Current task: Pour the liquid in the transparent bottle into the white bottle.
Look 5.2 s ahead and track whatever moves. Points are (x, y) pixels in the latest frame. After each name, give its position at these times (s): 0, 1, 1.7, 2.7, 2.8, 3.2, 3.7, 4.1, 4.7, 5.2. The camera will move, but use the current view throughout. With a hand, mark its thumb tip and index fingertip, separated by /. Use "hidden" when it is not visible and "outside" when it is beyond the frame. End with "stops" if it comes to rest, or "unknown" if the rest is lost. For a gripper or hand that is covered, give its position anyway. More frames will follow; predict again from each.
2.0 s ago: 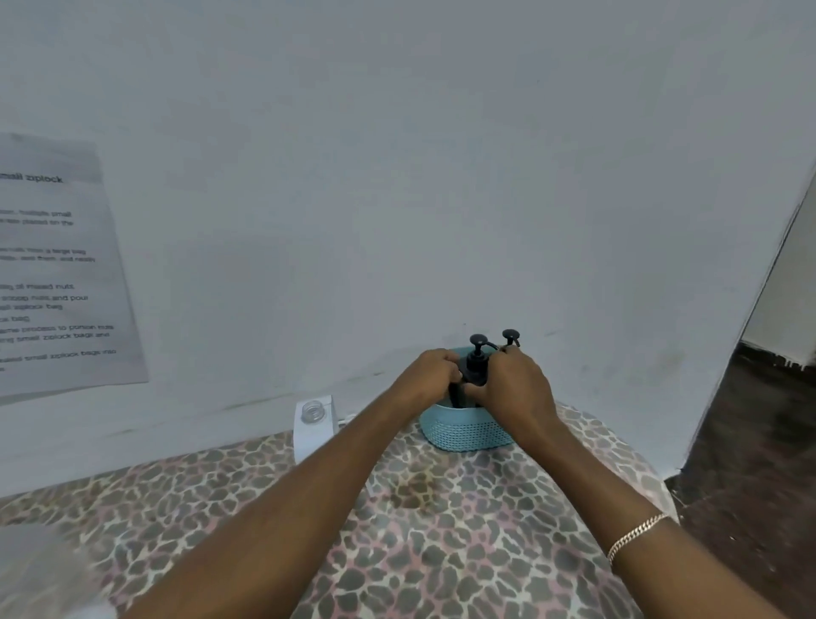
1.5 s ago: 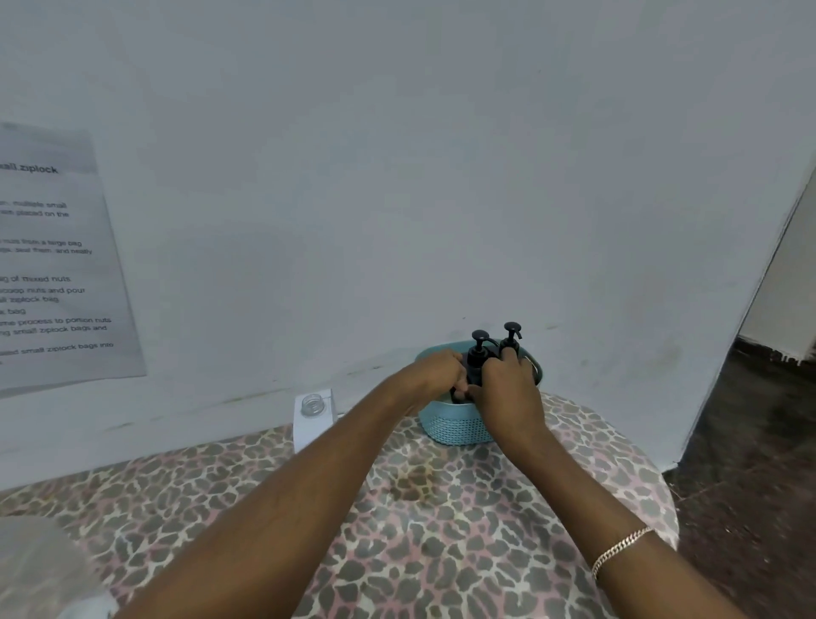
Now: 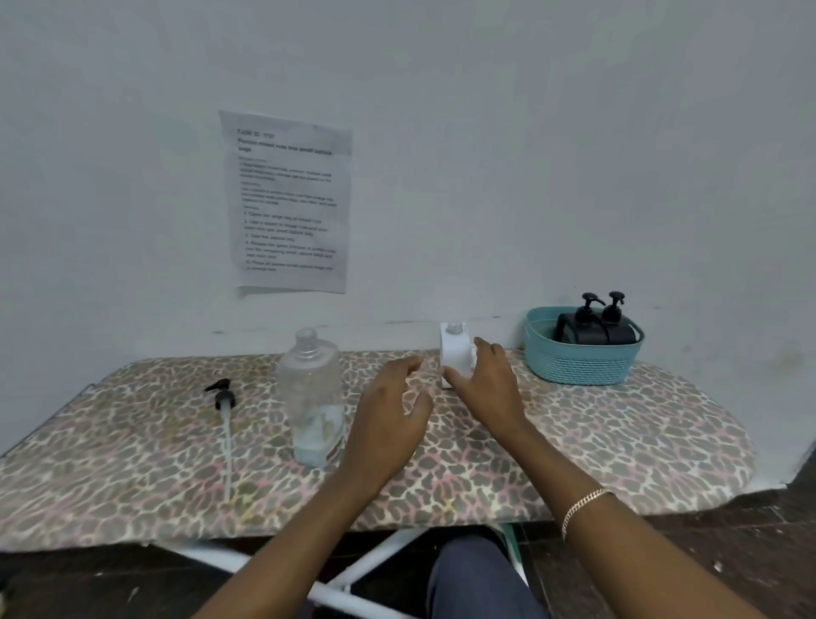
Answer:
transparent bottle: (312, 400) (314, 382) (329, 384) (310, 413) (310, 413) (304, 410) (300, 405) (299, 402) stops
white square bottle: (455, 354) (446, 352) (428, 404) (408, 434) stops
left hand: (425, 388)/(417, 355) (334, 389)/(275, 351) (337, 395)/(306, 356) (329, 443)/(327, 379) (328, 444)/(328, 379) (327, 442)/(334, 378) (321, 440)/(340, 377) (316, 438)/(342, 374) stops
right hand: (444, 369)/(473, 343) (435, 358)/(461, 349) (420, 416)/(444, 393) (394, 458)/(422, 431) (392, 458)/(421, 428) (388, 459)/(417, 430) stops

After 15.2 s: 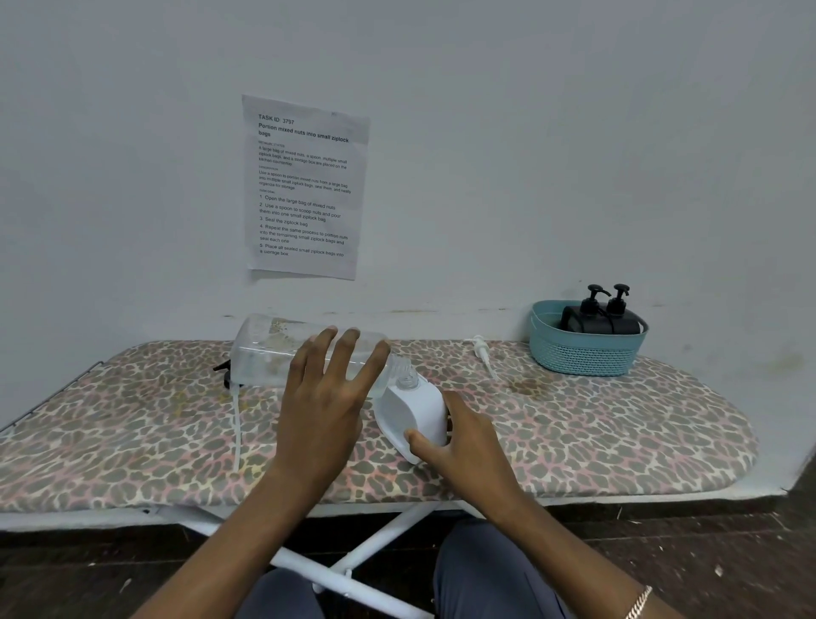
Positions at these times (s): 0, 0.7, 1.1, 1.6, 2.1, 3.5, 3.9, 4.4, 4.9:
transparent bottle: (316, 356) (317, 352) (318, 348) (321, 340) (329, 325) (376, 289) (385, 288) (367, 291) (325, 327)
left hand: (323, 393)/(367, 339) (322, 394)/(368, 338) (319, 387)/(370, 336) (327, 372)/(377, 335) (351, 354)/(387, 334) (400, 335)/(416, 339) (404, 332)/(419, 339) (384, 331)/(414, 331) (337, 362)/(378, 315)

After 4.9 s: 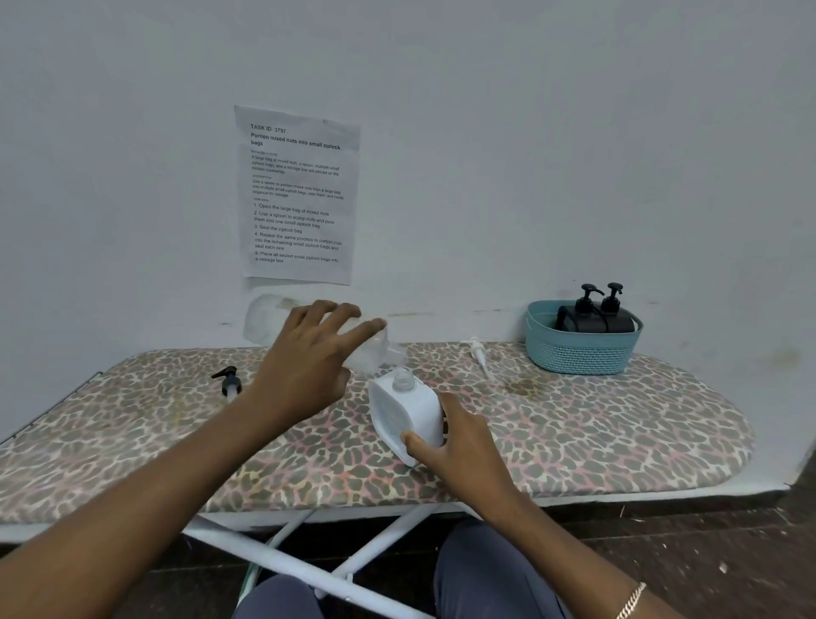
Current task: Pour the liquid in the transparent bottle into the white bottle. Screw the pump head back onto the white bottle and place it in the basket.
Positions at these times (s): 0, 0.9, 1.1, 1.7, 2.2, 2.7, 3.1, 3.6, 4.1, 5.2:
transparent bottle: (319, 333) (308, 346) stops
white pump head: (478, 352) (478, 352) (478, 352) (478, 352) (478, 352) (467, 347) (460, 344) (410, 273) (395, 332) (399, 365)
left hand: (332, 367)/(371, 320) (333, 341)/(284, 320) (335, 344)/(279, 318) (423, 416)/(389, 394) (417, 438)/(378, 400) (390, 432)/(377, 393) (391, 427)/(374, 395) (390, 418)/(378, 380) stops
right hand: (406, 431)/(423, 400) (405, 432)/(423, 402) (404, 432)/(423, 401) (409, 434)/(420, 429) (454, 404)/(437, 395) (455, 349)/(478, 343) (447, 344)/(465, 338) (418, 275)/(409, 270) (400, 334)/(394, 324) (405, 377)/(397, 361)

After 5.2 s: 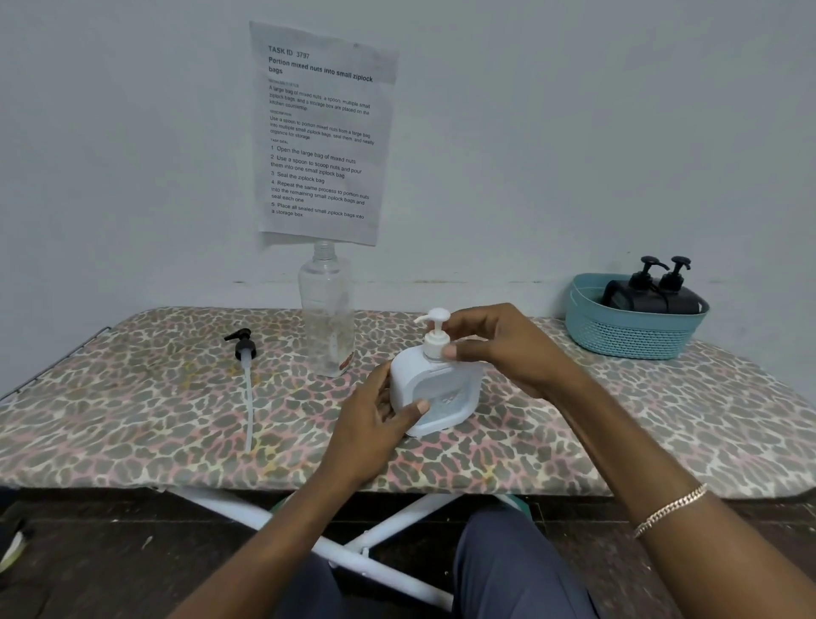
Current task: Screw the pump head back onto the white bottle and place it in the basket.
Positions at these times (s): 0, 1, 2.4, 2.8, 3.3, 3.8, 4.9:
white square bottle: (437, 389) (437, 390) (437, 392) (435, 395) (435, 396) (444, 395) (528, 292)
white pump head: (437, 340) (438, 340) (440, 342) (436, 342) (435, 343) (444, 349) (541, 246)
left hand: (425, 398)/(410, 356) (426, 398)/(411, 357) (429, 401)/(411, 360) (435, 406)/(415, 372) (435, 408)/(411, 383) (425, 400)/(413, 358) (511, 294)/(490, 276)
right hand: (442, 353)/(434, 334) (435, 353)/(428, 333) (438, 355)/(432, 326) (435, 353)/(432, 328) (434, 351)/(431, 329) (461, 381)/(446, 342) (532, 289)/(548, 275)

